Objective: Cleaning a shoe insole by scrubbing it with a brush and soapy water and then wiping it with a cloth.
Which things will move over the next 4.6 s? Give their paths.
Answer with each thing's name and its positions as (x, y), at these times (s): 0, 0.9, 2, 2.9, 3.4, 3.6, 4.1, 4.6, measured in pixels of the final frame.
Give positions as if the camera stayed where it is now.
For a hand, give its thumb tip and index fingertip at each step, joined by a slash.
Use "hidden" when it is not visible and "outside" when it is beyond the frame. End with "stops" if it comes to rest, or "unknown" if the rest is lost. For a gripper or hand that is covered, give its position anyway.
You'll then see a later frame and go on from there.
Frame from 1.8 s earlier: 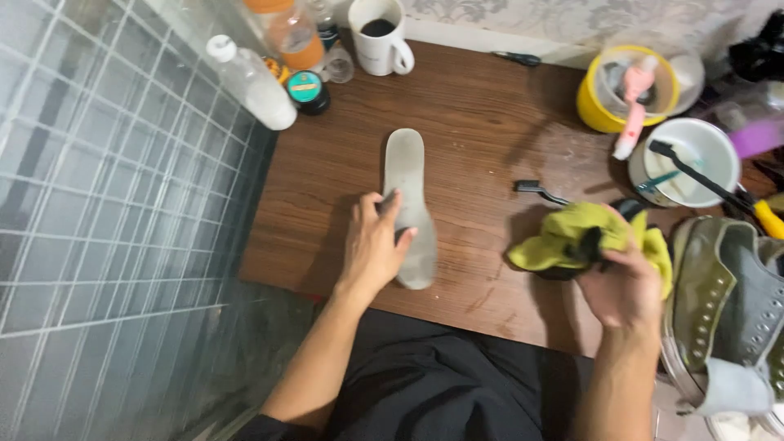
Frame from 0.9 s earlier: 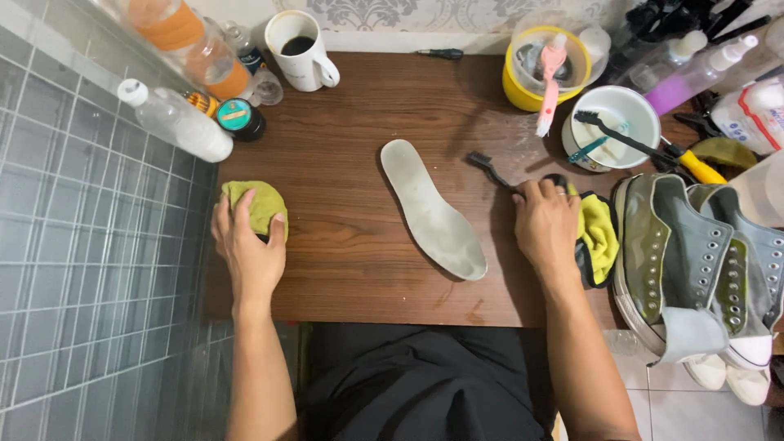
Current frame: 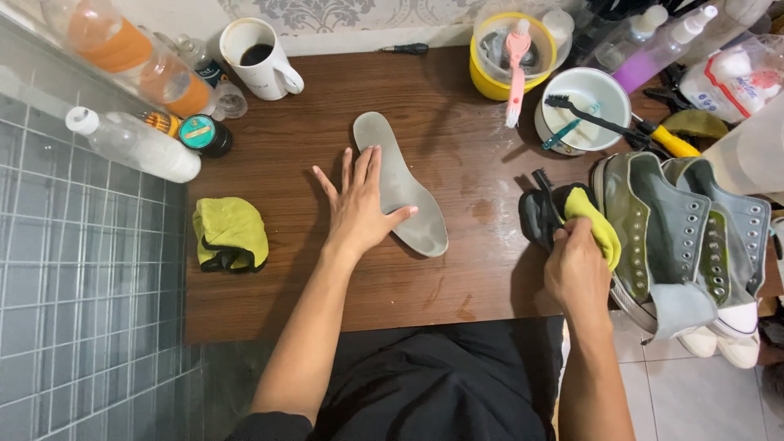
small black brush: (550, 202) (504, 151) (504, 161) stops
pink scrubbing brush: (516, 71) (516, 71) (416, 162) (414, 176) (405, 139) (402, 139) (410, 165) (410, 133)
left hand: (413, 212)/(378, 148) (399, 161)/(360, 121) (404, 182)/(360, 112) (413, 178)/(370, 134) (404, 171)/(367, 130) stops
right hand: (564, 231)/(566, 233) (493, 150)/(535, 116) (447, 208)/(423, 174) (429, 208)/(426, 191) (413, 174)/(415, 149) (413, 173)/(414, 151) (426, 199)/(422, 180) (426, 167)/(422, 147)

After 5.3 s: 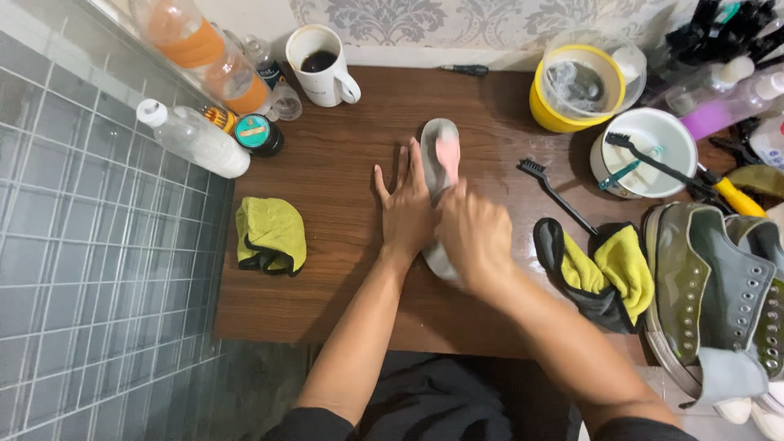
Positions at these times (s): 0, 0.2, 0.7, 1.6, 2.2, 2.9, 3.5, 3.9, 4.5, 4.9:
grey shoe insole: (439, 196) (440, 199) (440, 197) (441, 196) (438, 192) (450, 188) (447, 190) (444, 184) (442, 172) (443, 163)
pink scrubbing brush: (451, 172) (454, 145) (455, 178) (458, 177) (455, 177) (442, 184) (443, 150) (439, 177) (428, 158) (444, 268)
left hand: (447, 195)/(414, 143) (448, 200)/(414, 144) (452, 193)/(415, 143) (454, 191)/(414, 143) (451, 189)/(415, 141) (453, 191)/(430, 139) (451, 194)/(442, 142) (448, 192)/(449, 151) stops
right hand: (452, 210)/(462, 190) (460, 181)/(466, 161) (458, 209)/(467, 197) (465, 211)/(472, 190) (457, 214)/(464, 189) (447, 230)/(452, 203) (453, 202)/(455, 174) (435, 212)/(447, 193) (318, 58)/(341, 65) (327, 68)/(338, 89)

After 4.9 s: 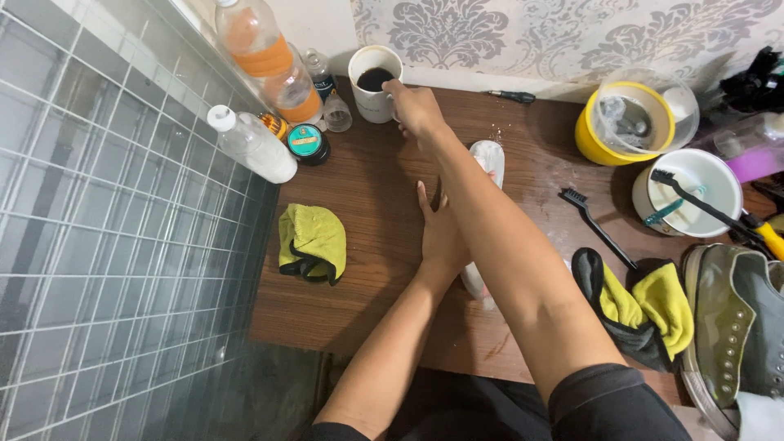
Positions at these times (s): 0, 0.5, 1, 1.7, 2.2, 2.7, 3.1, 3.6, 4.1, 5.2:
grey shoe insole: (489, 184) (493, 222) (498, 225) (499, 224) (502, 222) (500, 224) (495, 222) (469, 203) (473, 193) (460, 166)
pink scrubbing brush: (483, 288) (483, 233) (486, 234) (488, 233) (488, 232) (489, 233) (486, 231) (520, 177) (657, 126) (463, 140)
white coffee mug: (375, 85) (533, 88) outside outside outside outside outside stops
left hand: (492, 221)/(493, 174) (491, 208)/(497, 174) (502, 209)/(503, 177) (504, 207)/(503, 173) (503, 206)/(504, 174) (504, 207)/(503, 174) (499, 206)/(496, 171) (469, 188)/(439, 140) (488, 203)/(458, 152) (483, 246)/(466, 183)
right hand: (388, 84)/(397, 105) (576, 80)/(582, 113) outside outside outside outside (665, 257)/(671, 198) (533, 225)/(530, 197) (671, 148)/(677, 149) (457, 177)/(471, 157)

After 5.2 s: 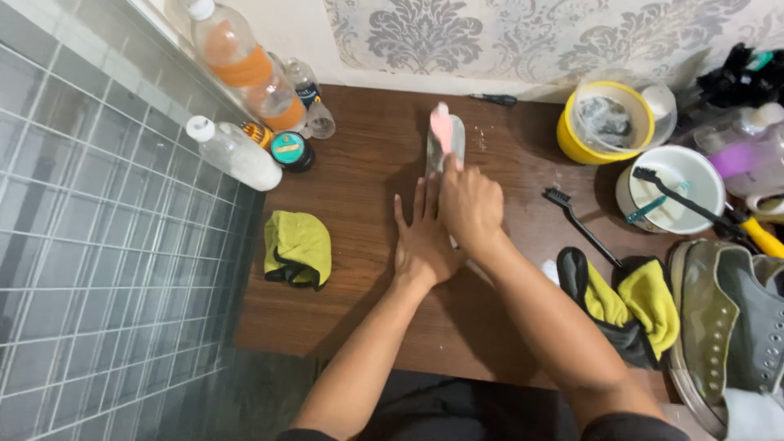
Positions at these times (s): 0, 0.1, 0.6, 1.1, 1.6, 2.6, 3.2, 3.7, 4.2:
pink scrubbing brush: (445, 143) (444, 158) (441, 153) (453, 179) (468, 133) (474, 145) (465, 159) (461, 150) (450, 171)
left hand: (467, 248)/(449, 185) (458, 253)/(449, 186) (460, 250)/(447, 189) (459, 234)/(454, 184) (475, 236)/(457, 179) (471, 238)/(458, 178) (459, 243)/(456, 193) (462, 234)/(454, 189) (456, 232)/(454, 190)
right hand: (440, 179)/(453, 160) (444, 192)/(451, 178) (443, 183)/(448, 171) (461, 211)/(463, 209) (460, 177)/(476, 145) (473, 179)/(480, 157) (462, 195)/(476, 176) (468, 182)/(470, 166) (454, 203)/(454, 191)

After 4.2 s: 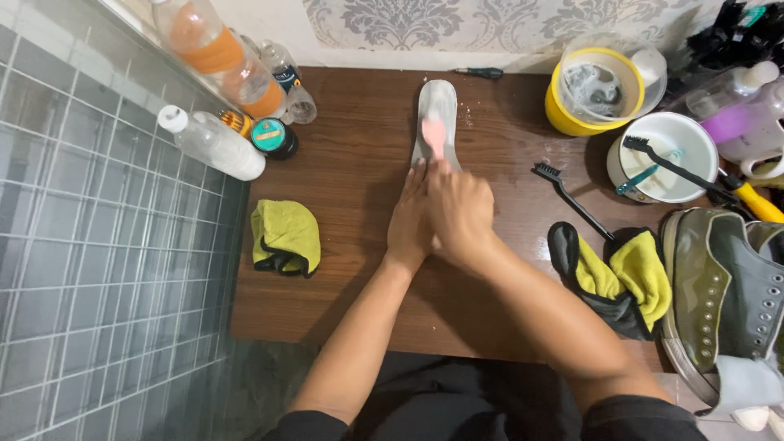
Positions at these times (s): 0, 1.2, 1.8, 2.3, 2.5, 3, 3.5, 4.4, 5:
pink scrubbing brush: (437, 151) (440, 123) (453, 120) (456, 134) (459, 143) (457, 128) (455, 162) (431, 136) (427, 135)
right hand: (442, 184)/(443, 172) (453, 158)/(448, 139) (455, 163)/(461, 132) (464, 178)/(459, 149) (473, 184)/(468, 156) (452, 168)/(463, 141) (455, 204)/(461, 185) (434, 172)/(438, 158) (436, 162)/(436, 154)

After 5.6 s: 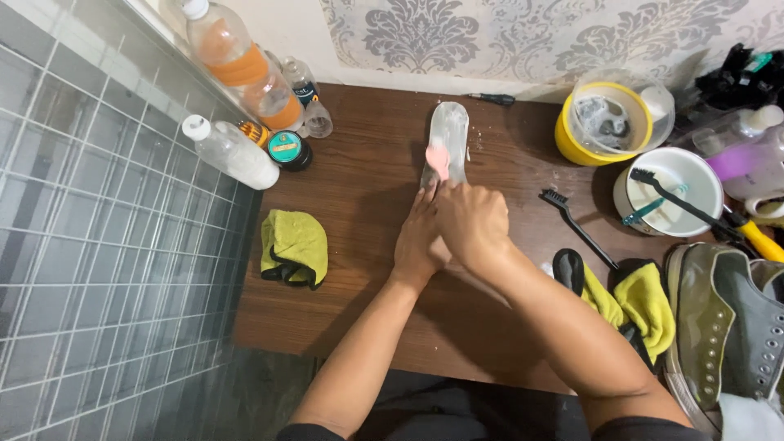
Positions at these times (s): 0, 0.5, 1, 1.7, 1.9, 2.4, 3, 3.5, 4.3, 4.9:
pink scrubbing brush: (443, 175) (454, 132) (467, 152) (470, 166) (472, 159) (469, 158) (631, 129) (490, 204) (450, 191) (439, 207)
left hand: (461, 234)/(455, 193) (473, 229)/(458, 189) (471, 232)/(455, 190) (467, 249)/(457, 187) (471, 248)/(458, 189) (474, 244)/(458, 189) (480, 237)/(459, 186) (477, 244)/(461, 204) (465, 256)/(463, 214) (458, 240)/(448, 206)
right hand: (456, 203)/(455, 198) (464, 168)/(461, 144) (476, 182)/(473, 172) (475, 208)/(476, 181) (471, 195)/(480, 170) (476, 195)/(479, 170) (667, 155)/(661, 145) (511, 234)/(508, 214) (447, 216)/(453, 218) (443, 224)/(439, 210)

